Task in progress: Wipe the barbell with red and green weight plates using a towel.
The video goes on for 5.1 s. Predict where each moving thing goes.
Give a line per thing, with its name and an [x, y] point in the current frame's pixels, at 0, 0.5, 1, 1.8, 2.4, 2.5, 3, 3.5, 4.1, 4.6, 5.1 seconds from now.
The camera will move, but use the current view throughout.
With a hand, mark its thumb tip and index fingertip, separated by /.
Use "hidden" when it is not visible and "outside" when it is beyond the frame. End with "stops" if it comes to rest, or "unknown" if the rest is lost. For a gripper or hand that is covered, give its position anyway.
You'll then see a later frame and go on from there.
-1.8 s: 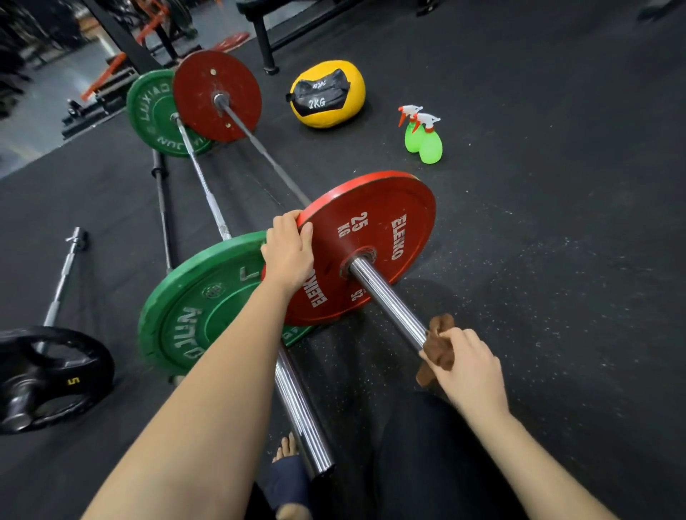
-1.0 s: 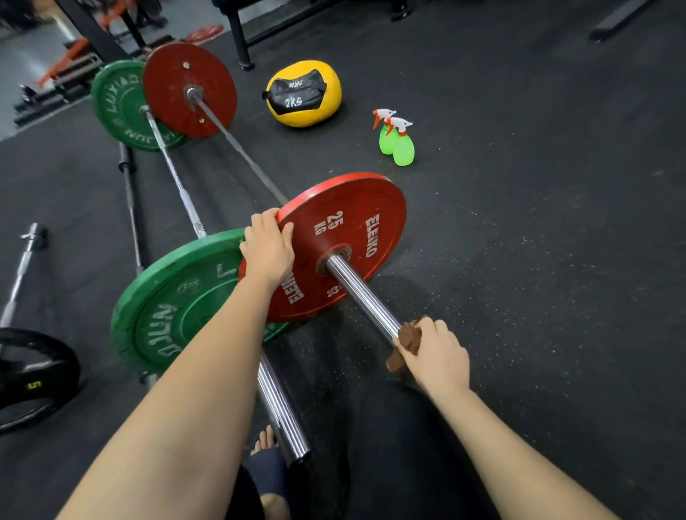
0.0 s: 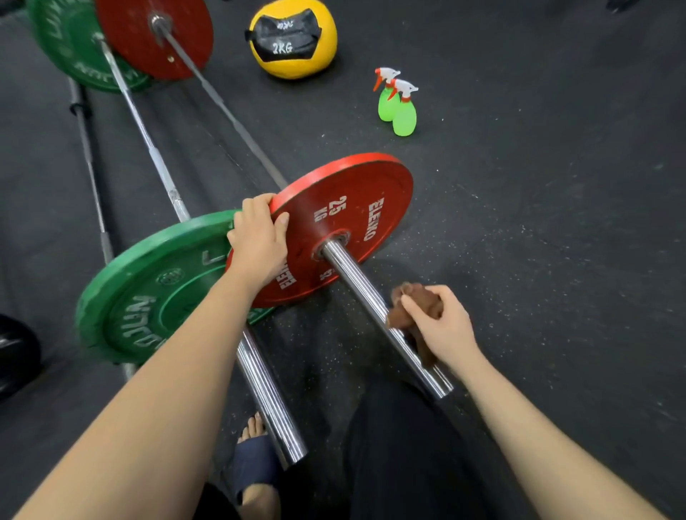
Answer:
brown towel: [415, 308] [357, 246] [358, 251] [351, 245] [347, 241] [352, 251] [344, 244] [356, 260] [378, 287] [383, 290] [407, 314]
left hand: [282, 214]/[272, 201] [280, 213]/[272, 201] [280, 213]/[272, 200] [275, 208]/[269, 195] [264, 199]/[256, 187] [262, 199]/[254, 187] [259, 200]/[248, 187] [260, 201]/[248, 187] [261, 203]/[248, 187] [270, 206]/[255, 191] [279, 215]/[264, 199]
right hand: [403, 302]/[414, 297] [344, 239]/[354, 245] [340, 247]/[348, 251] [333, 243]/[347, 246] [328, 242]/[345, 244] [334, 250]/[350, 253] [328, 245]/[344, 243] [338, 256]/[352, 255] [365, 282]/[375, 290] [370, 285]/[383, 296] [395, 307]/[405, 321]

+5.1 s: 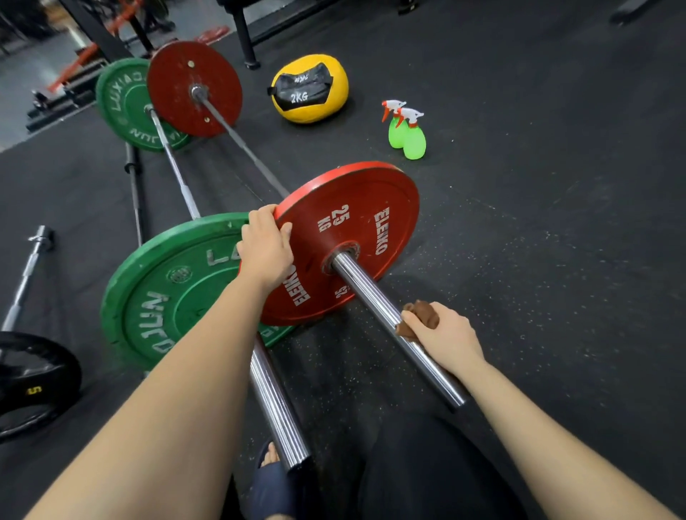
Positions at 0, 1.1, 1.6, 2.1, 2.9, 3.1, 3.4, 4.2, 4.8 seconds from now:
brown towel: [419, 316] [369, 315] [333, 306] [334, 281] [346, 287] [341, 276] [361, 302] [357, 299] [365, 303]
left hand: [286, 222]/[272, 210] [361, 286]/[376, 284] [338, 297]/[315, 290] [341, 280]/[331, 267] [352, 287]/[344, 274] [345, 277]/[338, 265] [367, 301]/[357, 288] [366, 298]/[353, 287] [377, 306]/[364, 289]
right hand: [406, 309]/[419, 325] [374, 257]/[369, 278] [382, 316]/[397, 287] [380, 314]/[393, 287] [384, 313]/[397, 289] [387, 308]/[397, 288] [395, 303]/[398, 291] [414, 294]/[398, 301] [411, 296]/[400, 296]

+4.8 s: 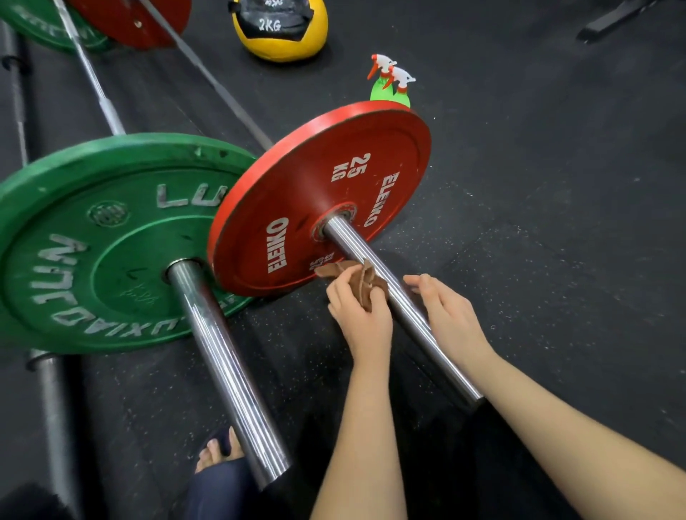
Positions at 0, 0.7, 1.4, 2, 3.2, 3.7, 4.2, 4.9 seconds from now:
brown towel: [362, 282] [371, 300] [417, 360] [432, 380] [339, 269] [345, 272] stops
left hand: [376, 287]/[363, 266] [389, 310]/[374, 289] [446, 379]/[420, 347] [449, 399]/[429, 367] [348, 269]/[340, 247] [332, 248]/[333, 237] [342, 267]/[336, 252] [344, 268]/[334, 249]
right hand: [423, 279]/[404, 278] [441, 277]/[404, 289] [407, 298]/[406, 286] [409, 295]/[407, 285] [404, 296]/[402, 289] [404, 297]/[403, 288] [405, 297]/[403, 288] [396, 302]/[402, 285]

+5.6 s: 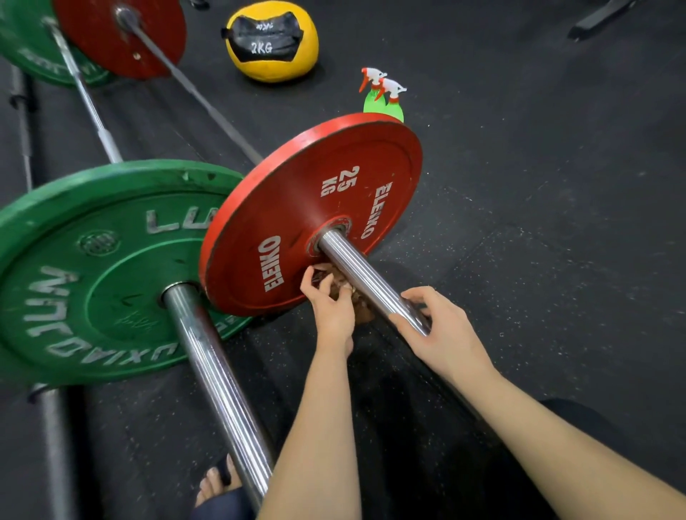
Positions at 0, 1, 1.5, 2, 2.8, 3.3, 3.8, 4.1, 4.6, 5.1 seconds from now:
brown towel: [345, 289] [376, 322] [385, 334] [378, 330] [415, 369] [433, 398] [466, 438] [415, 389] [349, 300] [345, 235]
left hand: [347, 290]/[312, 266] [372, 319]/[328, 282] [385, 329]/[340, 294] [377, 324]/[319, 303] [413, 354]/[363, 313] [429, 383]/[397, 326] [460, 419]/[452, 365] [407, 373]/[379, 328] [346, 284]/[333, 272] [366, 244]/[362, 238]
right hand: [395, 315]/[402, 298] [436, 304]/[403, 303] [435, 307]/[405, 304] [436, 305]/[405, 304] [433, 305]/[406, 303] [433, 308]/[406, 307] [435, 308]/[408, 307] [434, 309]/[407, 307] [412, 300]/[411, 311] [411, 297]/[417, 323]

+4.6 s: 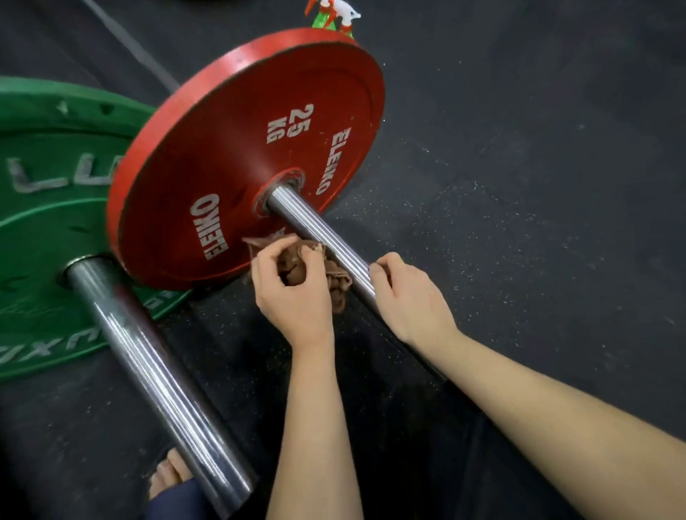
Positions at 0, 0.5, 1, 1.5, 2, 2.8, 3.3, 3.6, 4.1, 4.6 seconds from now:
brown towel: [309, 268] [301, 192] [332, 146] hidden hidden hidden hidden hidden hidden hidden
left hand: [305, 250]/[289, 237] [325, 203]/[320, 196] [278, 115]/[292, 88] unknown
right hand: [378, 265]/[376, 275] [376, 260]/[383, 287] [405, 157]/[394, 200] unknown

